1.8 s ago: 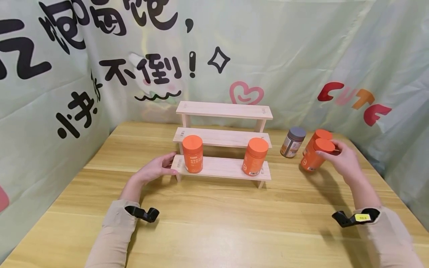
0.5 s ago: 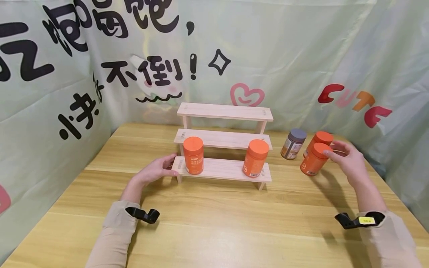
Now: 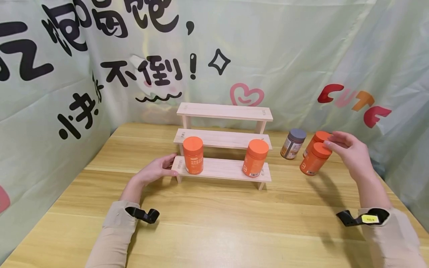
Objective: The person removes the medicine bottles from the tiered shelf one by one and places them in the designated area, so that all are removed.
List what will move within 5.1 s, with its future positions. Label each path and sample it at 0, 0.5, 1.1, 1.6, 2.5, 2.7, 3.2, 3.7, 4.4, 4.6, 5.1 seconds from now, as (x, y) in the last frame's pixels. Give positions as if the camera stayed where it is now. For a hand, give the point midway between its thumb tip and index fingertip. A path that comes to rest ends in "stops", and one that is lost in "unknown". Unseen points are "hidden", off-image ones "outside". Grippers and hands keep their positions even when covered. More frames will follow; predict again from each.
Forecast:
orange medicine bottle: (255, 159) (255, 159) (255, 159) (255, 159) (261, 159) (267, 159) (288, 157) (303, 161) (308, 169) stops
right hand: (334, 137) (307, 132) (274, 138) (262, 149) (267, 150) (274, 150) (295, 148) (312, 152) (318, 161) (317, 162) (317, 164)

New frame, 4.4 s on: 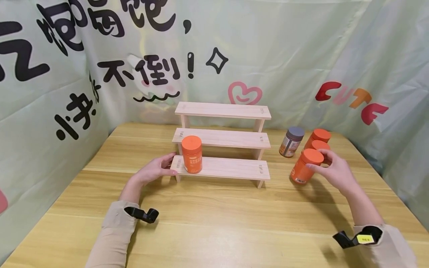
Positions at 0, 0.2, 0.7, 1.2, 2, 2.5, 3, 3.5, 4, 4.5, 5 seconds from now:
right hand: (316, 158) (316, 160) (316, 162) (316, 161) (319, 148) (293, 136) (254, 136) (217, 140) (196, 146) (194, 146) (203, 148)

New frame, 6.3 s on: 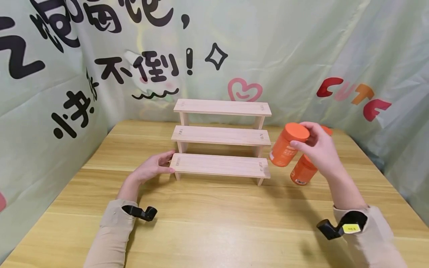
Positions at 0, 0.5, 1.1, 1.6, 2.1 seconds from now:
orange medicine bottle: (289, 145) (328, 140) (351, 149) (347, 159) hidden
right hand: (298, 134) (343, 128) (366, 139) (359, 151) unknown

